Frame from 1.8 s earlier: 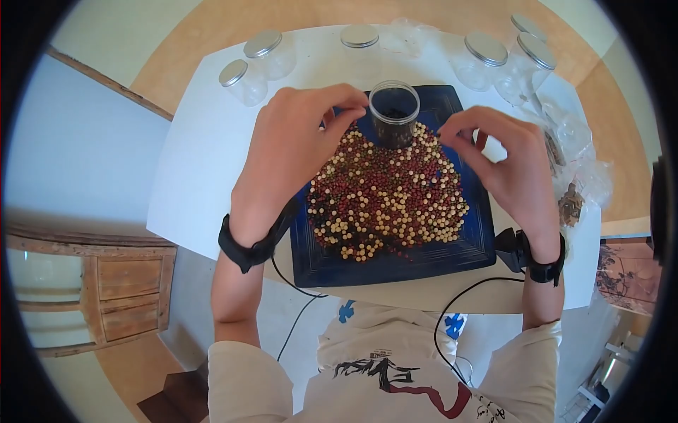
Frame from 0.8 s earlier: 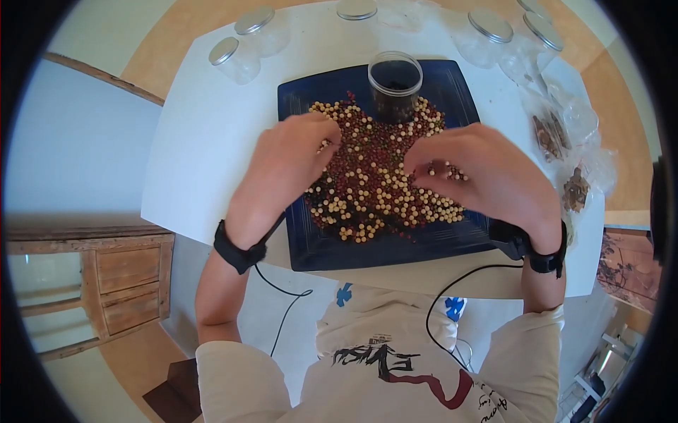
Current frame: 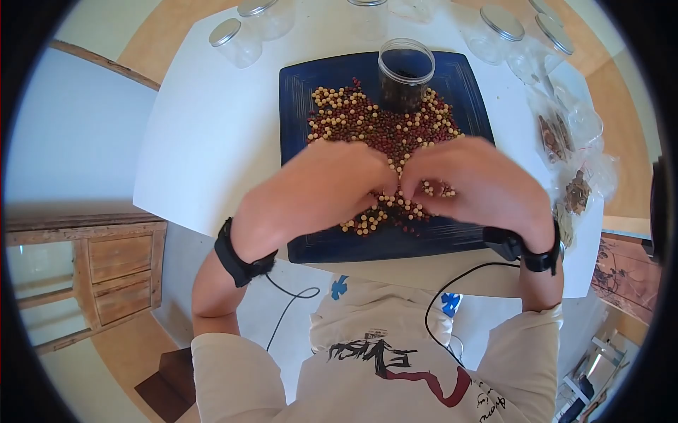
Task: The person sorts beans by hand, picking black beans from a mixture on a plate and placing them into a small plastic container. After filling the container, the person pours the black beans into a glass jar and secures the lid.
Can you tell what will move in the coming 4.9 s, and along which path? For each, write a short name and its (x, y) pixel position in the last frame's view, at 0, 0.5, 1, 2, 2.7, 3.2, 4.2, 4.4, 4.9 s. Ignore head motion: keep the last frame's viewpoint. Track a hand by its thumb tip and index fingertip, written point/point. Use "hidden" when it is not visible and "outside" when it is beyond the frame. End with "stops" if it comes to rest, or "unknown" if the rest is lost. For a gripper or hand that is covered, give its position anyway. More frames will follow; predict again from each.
left hand: (369, 199)/(382, 189) (374, 213)/(381, 205) (375, 211)/(380, 204) (410, 54)/(403, 44) (370, 212)/(378, 201) (377, 215)/(381, 206) (402, 62)/(397, 53) (400, 64)/(390, 55) (388, 89)/(378, 82)
right hand: (423, 198)/(417, 192) (435, 78)/(437, 60) (438, 75)/(437, 60) (409, 205)/(407, 203) (440, 71)/(443, 63) (420, 121)/(420, 113) (417, 218)/(415, 216) (417, 214)/(417, 213) (434, 137)/(434, 131)

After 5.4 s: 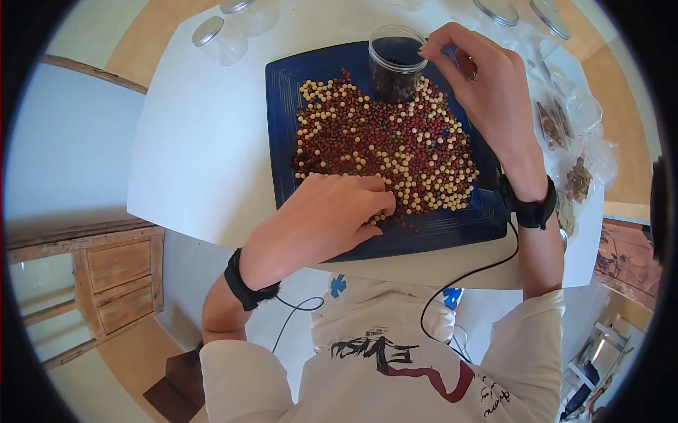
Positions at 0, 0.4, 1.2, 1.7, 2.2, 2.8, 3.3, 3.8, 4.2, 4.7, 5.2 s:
black bean: hidden hidden hidden (368, 170) (397, 57) hidden hidden hidden hidden hidden hidden
left hand: (374, 232)/(378, 214) (382, 225)/(386, 212) (378, 220)/(381, 211) (352, 171)/(362, 161) (386, 54)/(387, 44) (358, 191)/(367, 177) (359, 197)/(372, 186) (353, 189)/(362, 175) (387, 68)/(386, 55) (375, 58)/(371, 48) (360, 210)/(371, 199)
right hand: (433, 55)/(433, 46) (424, 78)/(423, 69) (416, 197)/(412, 191) (407, 211)/(406, 206) (407, 214)/(407, 212) (431, 59)/(437, 53) (419, 76)/(422, 69) (409, 204)/(402, 195) (400, 211)/(394, 204) (413, 168)/(416, 163) (430, 53)/(434, 43)

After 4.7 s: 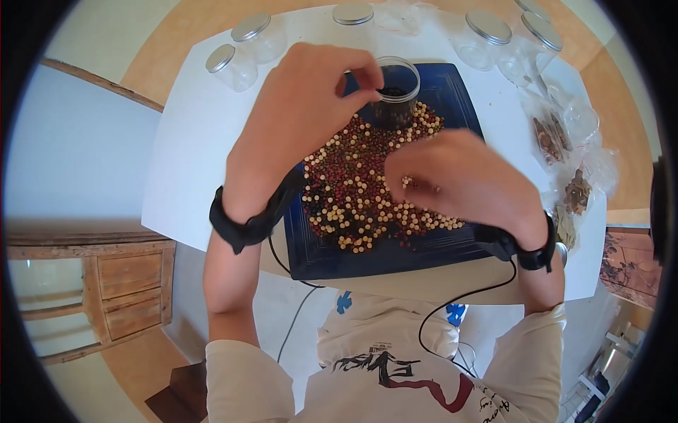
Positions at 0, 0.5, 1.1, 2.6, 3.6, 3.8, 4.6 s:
left hand: (370, 91)/(366, 83) (360, 231)/(371, 220) (382, 239)/(386, 231) (332, 153)/(337, 146) (337, 170)/(341, 159) (336, 161)/(340, 152) (380, 73)/(374, 65)
right hand: (406, 192)/(408, 187) (420, 83)/(423, 74) (411, 136)/(411, 127) (403, 169)/(403, 160) (420, 101)/(416, 86) (420, 104)/(414, 89) (375, 205)/(373, 202)

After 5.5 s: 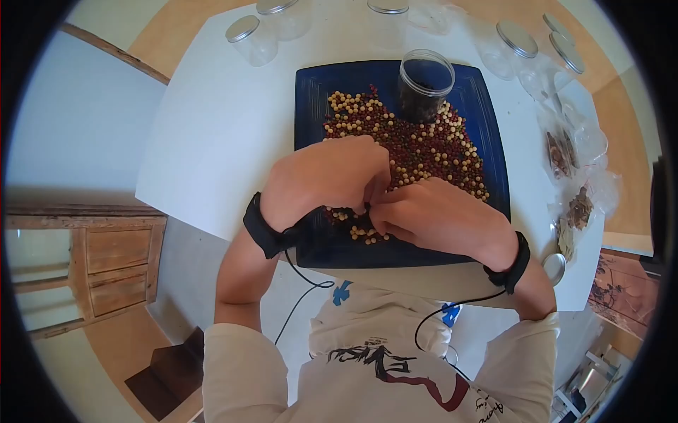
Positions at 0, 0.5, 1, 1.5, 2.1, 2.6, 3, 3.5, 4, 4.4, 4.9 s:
left hand: (361, 205)/(367, 193) (360, 211)/(364, 204) (360, 212)/(361, 204) (361, 207)/(365, 202) (403, 118)/(404, 108) (443, 59)/(438, 53) (419, 80)/(415, 68) (362, 167)/(366, 149) (326, 182)/(340, 163) (321, 169)/(338, 148) (323, 169)/(332, 155)
right hand: (391, 228)/(393, 225) (454, 111)/(456, 98) (461, 87)/(462, 76) (463, 92)/(466, 79) (409, 219)/(407, 215) (397, 222)/(393, 219) (397, 226)/(396, 222) (457, 93)/(461, 85) (456, 84)/(459, 80) (516, 62)/(520, 56) (558, 115)/(556, 106)

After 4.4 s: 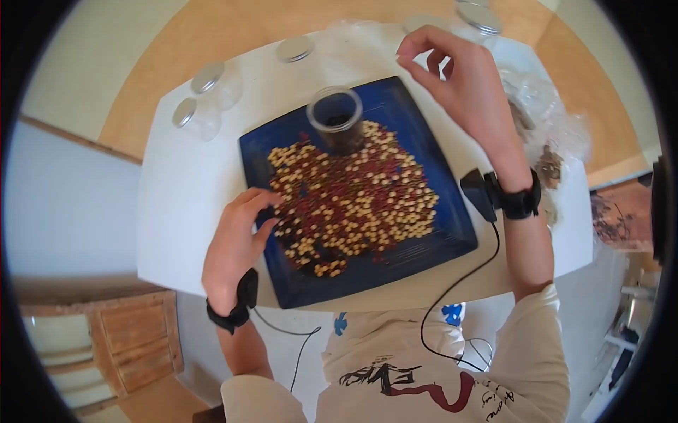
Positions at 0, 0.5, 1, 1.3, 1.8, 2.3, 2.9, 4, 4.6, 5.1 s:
black bean: hidden (283, 217) (288, 206) (301, 137) (325, 106) hidden hidden hidden hidden hidden
left hand: (275, 222)/(281, 201) (278, 222)/(281, 208) (280, 214)/(277, 204) (293, 145)/(287, 132) (319, 110)/(311, 97) (274, 151)/(271, 114) (245, 187)/(228, 139) (281, 192)/(276, 160) (302, 176)/(313, 162) (299, 183)/(308, 174)
right hand: (405, 62)/(408, 54) (497, 83)/(491, 76) (489, 85)/(485, 79) (483, 81)/(478, 74) (423, 73)/(417, 62) (348, 108)/(333, 93) (360, 248)/(349, 241) (352, 112)/(346, 103) (362, 252)/(352, 250) (370, 248)/(359, 245)

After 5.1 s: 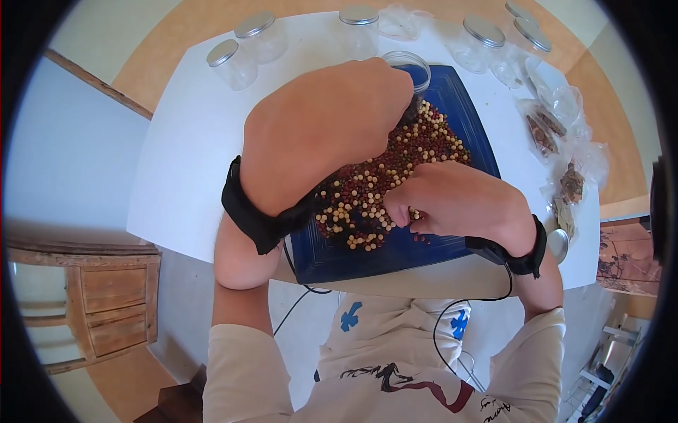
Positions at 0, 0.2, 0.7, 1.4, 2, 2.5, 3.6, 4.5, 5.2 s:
left hand: (363, 132)/(378, 123) (361, 136)/(375, 130) (368, 137)/(375, 138) (326, 171)/(332, 173) (386, 59)/(394, 55) (397, 39)/(399, 35) (365, 102)/(364, 99) (360, 162)/(370, 154) (362, 206)/(377, 185)
right hand: (416, 224)/(406, 218) (416, 220)/(412, 218) (421, 83)/(419, 71) (415, 107)/(419, 96) (381, 206)/(377, 205) (376, 221)/(370, 218) (428, 73)/(425, 66) (383, 229)/(381, 226) (416, 225)/(407, 221)

